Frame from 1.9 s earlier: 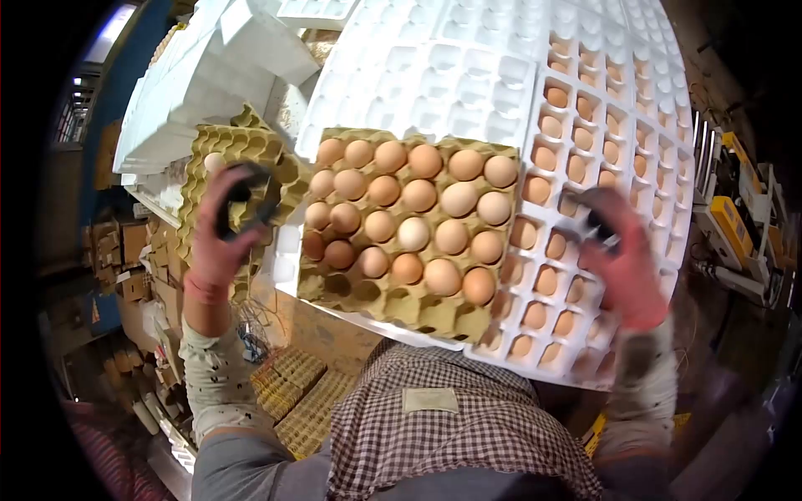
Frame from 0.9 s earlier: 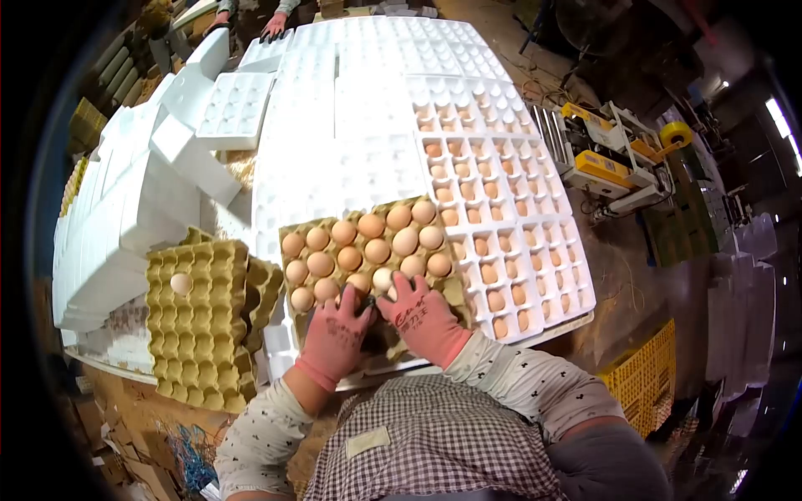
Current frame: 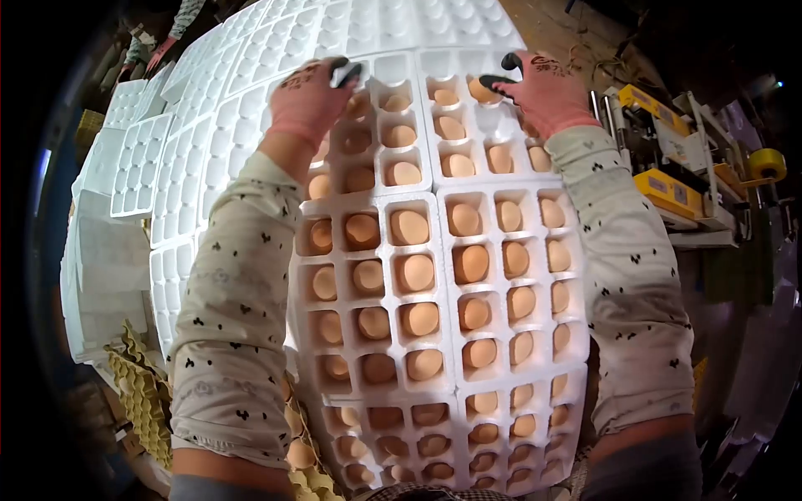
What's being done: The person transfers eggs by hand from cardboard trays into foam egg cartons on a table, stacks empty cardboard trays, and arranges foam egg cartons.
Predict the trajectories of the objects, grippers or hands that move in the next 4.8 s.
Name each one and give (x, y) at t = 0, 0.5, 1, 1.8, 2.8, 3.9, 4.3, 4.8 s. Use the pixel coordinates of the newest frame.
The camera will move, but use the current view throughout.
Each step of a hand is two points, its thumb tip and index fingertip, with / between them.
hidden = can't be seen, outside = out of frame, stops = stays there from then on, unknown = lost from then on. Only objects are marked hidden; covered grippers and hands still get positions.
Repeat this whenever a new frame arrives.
cardboard egg tray: (301, 466) (301, 466) (301, 466) (301, 466) (301, 466) (301, 466) (301, 466) (243, 441)
handful of brown eggs: hidden (177, 464) (182, 454) (209, 452) (350, 81) hidden hidden hidden
handful of brown eggs: hidden (225, 474) outside (283, 476) (479, 67) hidden hidden hidden
left hand: (351, 74)/(341, 61) (103, 328)/(88, 273) (191, 457)/(171, 440) (224, 464)/(209, 447) (319, 62)/(315, 44) outside/(195, 495) outside (220, 481)/(195, 455)
right hand: (492, 81)/(517, 66) (391, 317)/(396, 272) outside/(277, 480) outside/(251, 466) (558, 36)/(540, 33) (411, 378)/(457, 331) (387, 177)/(420, 125) (315, 471)/(315, 440)

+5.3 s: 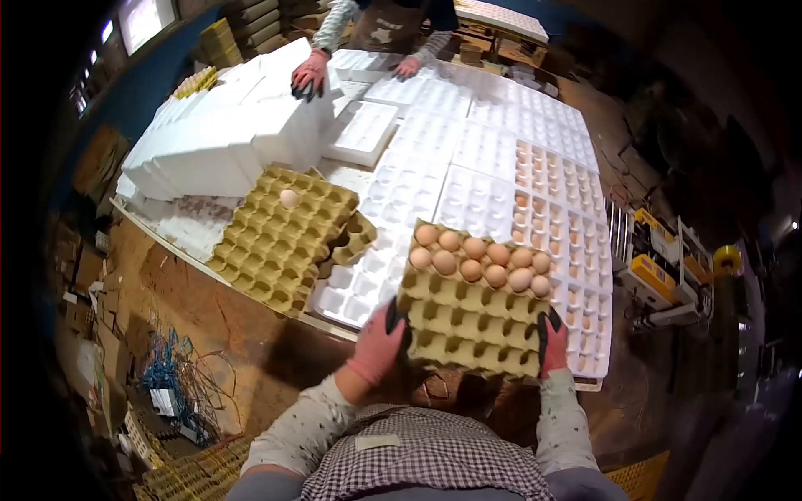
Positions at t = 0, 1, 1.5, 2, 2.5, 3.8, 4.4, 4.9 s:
cardboard egg tray: (476, 301) (566, 343) (566, 343) (566, 343) (566, 343) (566, 343) (566, 343) (577, 330)
handful of brown eggs: (445, 262) (558, 317) (564, 309) (442, 253) (461, 260) stops
handful of brown eggs: (519, 279) (603, 327) (597, 321) (483, 269) (455, 284) stops
handful of brown eggs: hidden hidden hidden (557, 297) (557, 297) (434, 289) (449, 309) hidden
handful of brown eggs: hidden hidden hidden (596, 299) (597, 298) (547, 321) hidden hidden
left hand: (402, 320)/(393, 299) (558, 324)/(561, 302) (574, 336)/(580, 318) (437, 265)/(444, 245) (514, 288)/(521, 264) (452, 302)/(441, 279) (465, 341)/(476, 319) (459, 343)/(457, 310)
right hand: (543, 318)/(543, 310) (607, 338)/(616, 318) (598, 333)/(606, 314) (477, 276)/(487, 252) (578, 314)/(584, 291) (534, 340)/(536, 313) (575, 325)/(586, 311) (628, 358)/(636, 352)

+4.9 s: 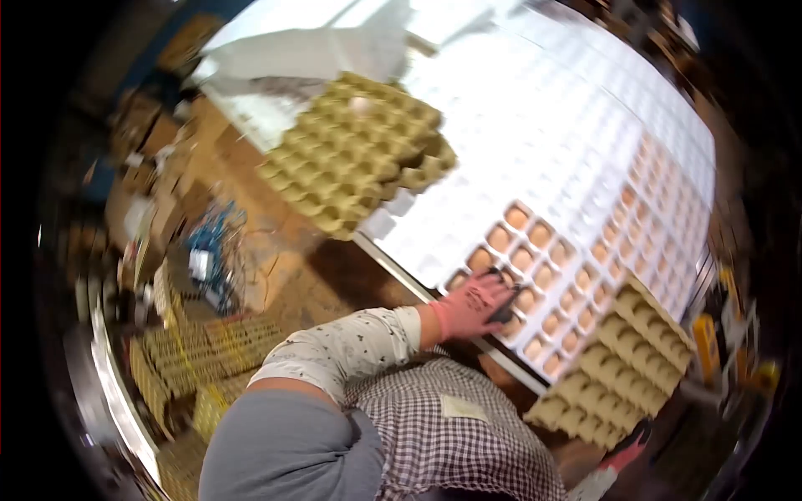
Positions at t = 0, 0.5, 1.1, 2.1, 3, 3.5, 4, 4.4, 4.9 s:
cardboard egg tray: (617, 363) (365, 142) (346, 123) stops
cardboard tray of brown eggs: hidden hidden hidden (142, 363) (170, 377) (106, 358) (120, 328) (193, 387) (432, 405)
left hand: (496, 327)/(511, 290) (315, 265)/(268, 223) (177, 236)/(179, 222) (136, 382)/(141, 391) (176, 391)/(182, 394) (100, 367)/(107, 381) (115, 310)/(130, 331) (172, 350)/(202, 361) (391, 350)/(442, 325)
right hand: (643, 425)/(653, 422) (472, 119)/(476, 94) (228, 63)/(243, 49) (162, 334)/(166, 335) (167, 361)/(169, 358) (121, 335)/(122, 339) (106, 344)/(113, 353) (180, 425)/(194, 441) (403, 483)/(439, 492)

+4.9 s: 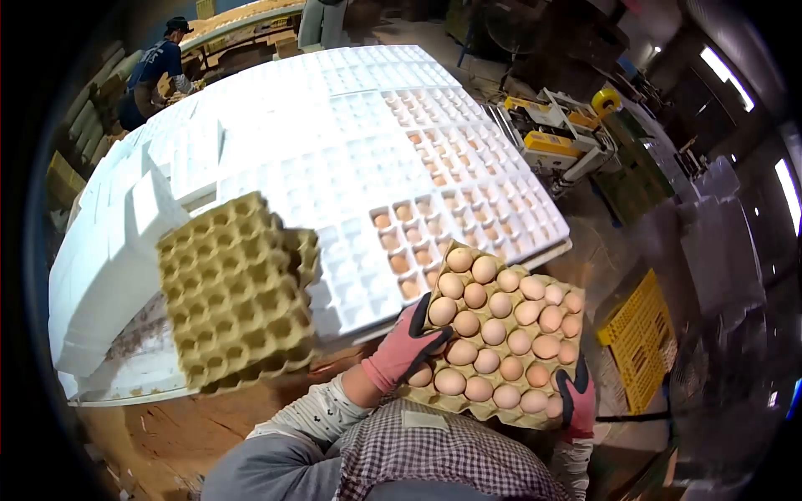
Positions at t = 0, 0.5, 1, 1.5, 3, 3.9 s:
cardboard tray of brown eggs: (499, 336) (505, 206) (498, 206) stops
handful of brown eggs: hidden hidden hidden (485, 196) (496, 204) (402, 151)
handful of brown eggs: hidden hidden hidden (531, 189) (546, 199) (531, 193)
left hand: (450, 333)/(443, 294) (478, 217)/(454, 196) (496, 222)/(488, 206) (516, 231)/(515, 220) (497, 204)/(491, 185) (423, 156)/(409, 140)
right hand: (561, 379)/(574, 355) (557, 210)/(557, 198) (571, 218)/(561, 206) (543, 236)/(536, 212) (556, 210)/(550, 190) (534, 208)/(529, 189)

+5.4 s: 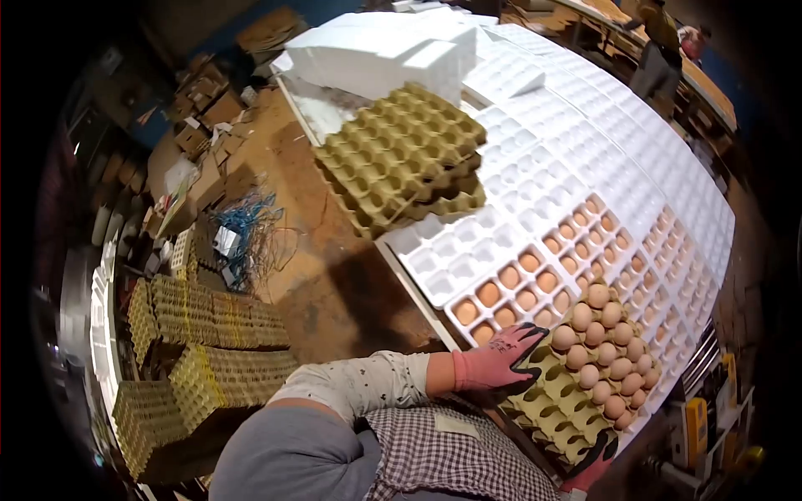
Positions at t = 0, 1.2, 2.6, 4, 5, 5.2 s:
cardboard egg tray: (399, 153) (402, 155) (178, 391) (182, 429) (164, 390) hidden
cardboard tray of brown eggs: (583, 376) (557, 335) stops
cardboard egg tray: (395, 173) (396, 160) (179, 391) (147, 384) hidden hidden
cardboard egg tray: (449, 195) (412, 178) (190, 396) hidden hidden hidden
pale egg: hidden hidden hidden (143, 379) (257, 295) (433, 360)
left hand: (526, 377)/(542, 330) (346, 202)/(338, 186) (199, 413)/(196, 427) (219, 461)/(217, 458) (182, 407)/(185, 400) (179, 340)/(173, 335)
right hand: (605, 433)/(609, 422) (481, 172)/(486, 168) (353, 271)/(366, 258) (154, 387)/(158, 391) (279, 273)/(282, 268) (480, 334)/(496, 314)

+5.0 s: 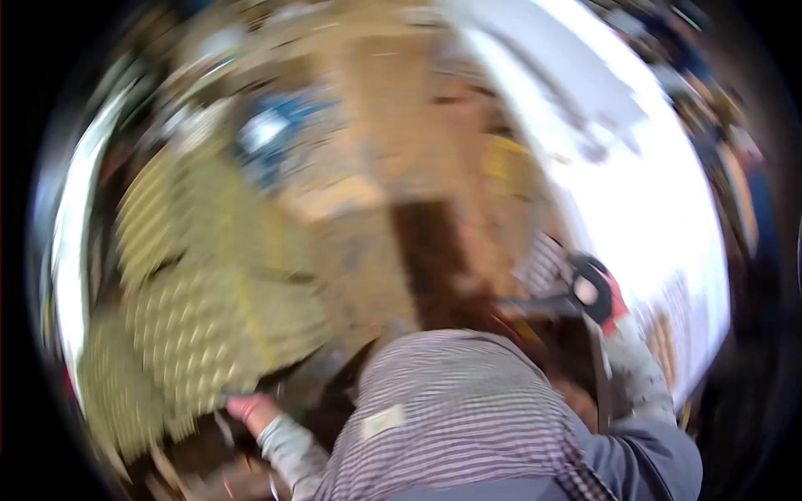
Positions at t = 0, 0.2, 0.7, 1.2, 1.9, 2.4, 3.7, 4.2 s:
cardboard egg tray: (188, 344) hidden hidden hidden (160, 256) hidden hidden hidden
cardboard tray of brown eggs: (659, 344) (659, 344) (646, 376) (659, 362) (449, 94) (275, 16) (186, 221) (189, 220)
pale egg: (585, 292) (691, 368) hidden hidden hidden hidden hidden hidden
left hand: (220, 375)/(219, 359) (275, 286)/(255, 272) (648, 353)/(646, 338) (665, 343)/(664, 320) (382, 74)/(379, 55) (233, 26)/(228, 25) (187, 255)/(190, 270) (216, 167)/(212, 182)
right hand: (581, 265)/(570, 256) (688, 356)/(686, 345) (642, 419)/(642, 416) (636, 425)/(642, 421) (533, 122)/(535, 118) outside (172, 199)/(175, 203) (211, 137)/(200, 137)

